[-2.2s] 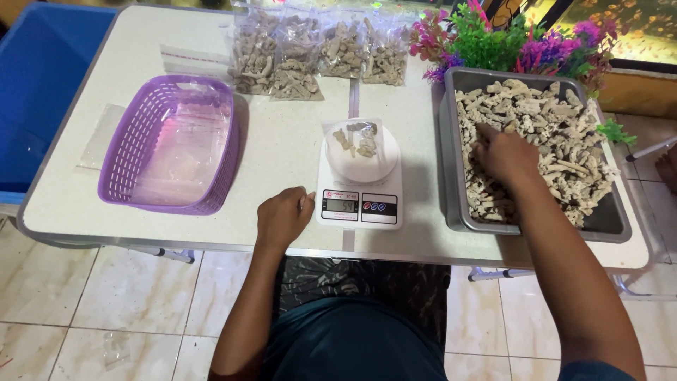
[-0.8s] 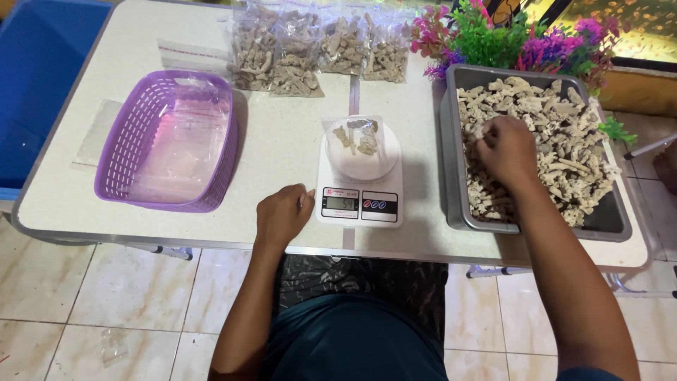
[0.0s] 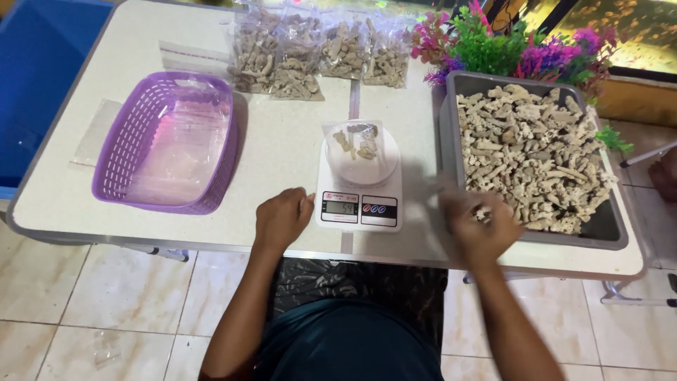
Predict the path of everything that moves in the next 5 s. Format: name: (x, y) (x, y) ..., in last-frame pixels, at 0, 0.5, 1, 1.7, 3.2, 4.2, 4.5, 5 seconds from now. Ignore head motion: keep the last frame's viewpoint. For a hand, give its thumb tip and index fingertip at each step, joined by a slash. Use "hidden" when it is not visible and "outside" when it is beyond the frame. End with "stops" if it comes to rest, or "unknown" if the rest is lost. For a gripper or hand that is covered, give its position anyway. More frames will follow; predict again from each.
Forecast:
clear plastic bag with coral pieces: (354, 145) (354, 145) (354, 145) (354, 142) (356, 142) (356, 143) (363, 141) (361, 157)
branched beige coral piece: (435, 192) (353, 173) (350, 154) hidden hidden hidden hidden hidden
left hand: (311, 198)/(303, 209) (309, 196)/(301, 208) (309, 197)/(301, 207) (309, 196)/(301, 208) (310, 196)/(302, 209) (333, 169)/(330, 168) (330, 132)/(335, 136) (341, 126)/(343, 137)
right hand: (447, 191)/(470, 195) (366, 184)/(374, 187) (356, 166)/(359, 165) (353, 166)/(369, 143) (382, 188)/(384, 177) (380, 170)/(375, 159) (397, 145)/(387, 131) (396, 140)/(383, 131)

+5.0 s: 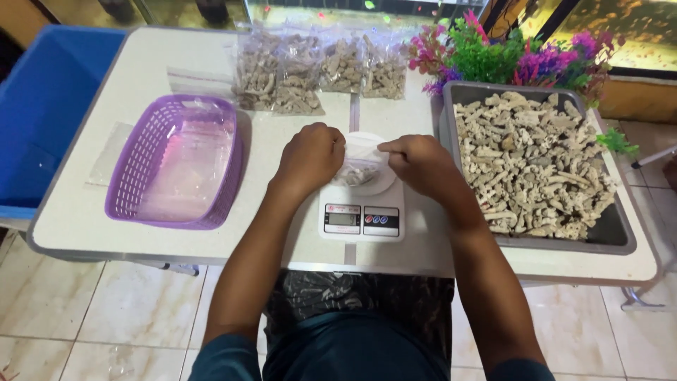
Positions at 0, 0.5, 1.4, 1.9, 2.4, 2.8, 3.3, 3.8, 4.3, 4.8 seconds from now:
clear plastic bag with coral pieces: (360, 169) (367, 150) (359, 163) (362, 166) (357, 164) stops
left hand: (337, 141)/(340, 150) (341, 139)/(348, 135) (348, 186)/(353, 175) (347, 192)/(355, 169) (301, 205)/(299, 203) (303, 211)/(301, 213) stops
right hand: (393, 152)/(380, 143) (398, 144)/(391, 139) (379, 184)/(373, 173) (378, 194)/(375, 172) (506, 188)/(517, 178) (576, 185)/(598, 177) (575, 193)/(588, 181) (545, 190)/(571, 188) (560, 193)/(571, 193) (562, 187)/(564, 187)

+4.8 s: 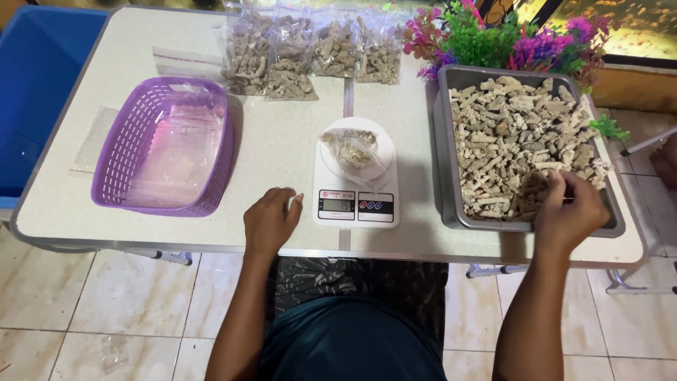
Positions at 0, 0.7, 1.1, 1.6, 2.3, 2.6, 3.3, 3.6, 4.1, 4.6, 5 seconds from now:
pale coral piece: (555, 173) (362, 155) hidden hidden hidden hidden hidden hidden hidden hidden hidden
right hand: (556, 174)/(558, 173) (362, 164)/(362, 166) (474, 168)/(472, 165) (474, 208)/(476, 194) (477, 211)/(476, 195) (472, 213)/(465, 193) (477, 211)/(470, 194) (477, 212)/(470, 198) (473, 215)/(466, 197) (474, 211)/(472, 203) (470, 209)/(473, 202)

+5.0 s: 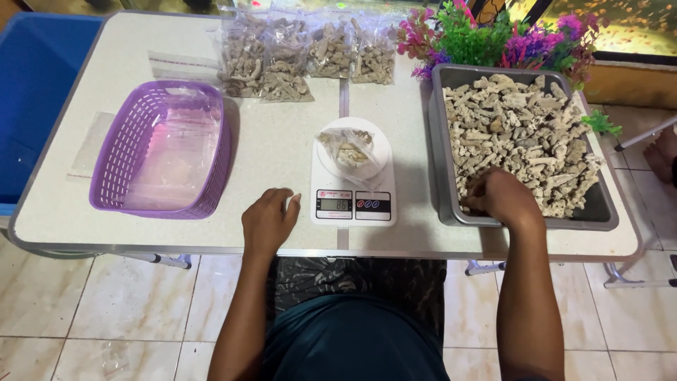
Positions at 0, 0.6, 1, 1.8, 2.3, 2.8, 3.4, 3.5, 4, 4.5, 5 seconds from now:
small coral fragment: hidden (473, 182) (486, 169) (485, 168) (352, 161) hidden hidden hidden hidden hidden hidden
right hand: (465, 205)/(468, 199) (478, 189)/(475, 181) (479, 179)/(474, 172) (482, 175)/(486, 169) (359, 166)/(362, 169) (475, 179)/(481, 168) (465, 171)/(466, 158) (464, 172)/(466, 157) (455, 190)/(459, 186) (454, 205)/(455, 197) (463, 194)/(459, 188)

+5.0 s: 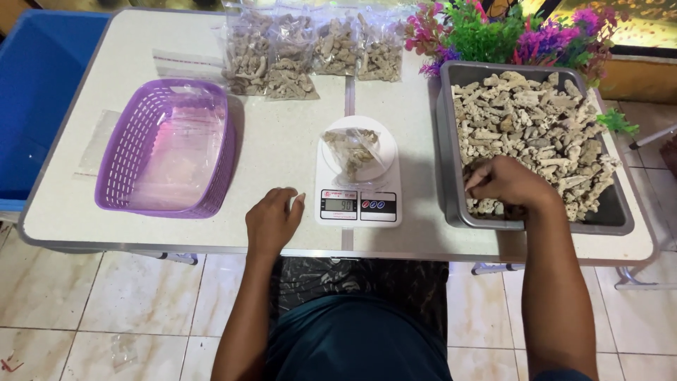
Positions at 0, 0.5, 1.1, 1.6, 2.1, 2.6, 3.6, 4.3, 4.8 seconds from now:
small coral fragment: (468, 192) (376, 176) hidden hidden hidden hidden hidden hidden hidden
chunky gray-brown coral piece: hidden hidden hidden hidden hidden hidden (591, 149) (591, 154) (470, 173)
right hand: (471, 195)/(466, 189) (392, 174)/(390, 168) (462, 155)/(459, 148) (545, 162)/(588, 146) (564, 154)/(585, 147) (516, 160)/(522, 155) (574, 157)/(590, 151) (575, 154)/(599, 157) (469, 181)/(469, 180)

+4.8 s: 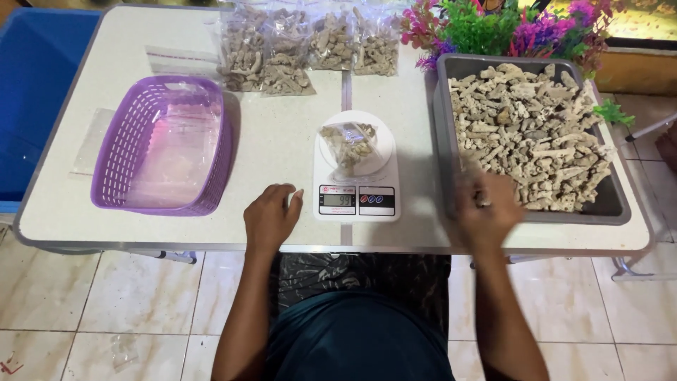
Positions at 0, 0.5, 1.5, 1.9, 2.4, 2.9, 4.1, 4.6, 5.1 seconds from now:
chunky gray-brown coral piece: (468, 166) (361, 153) stops
right hand: (466, 174)/(466, 173) (385, 153)/(377, 149) (464, 200)/(464, 183) (469, 193)/(470, 184) (469, 194)/(474, 187) (481, 160)/(483, 159) unknown

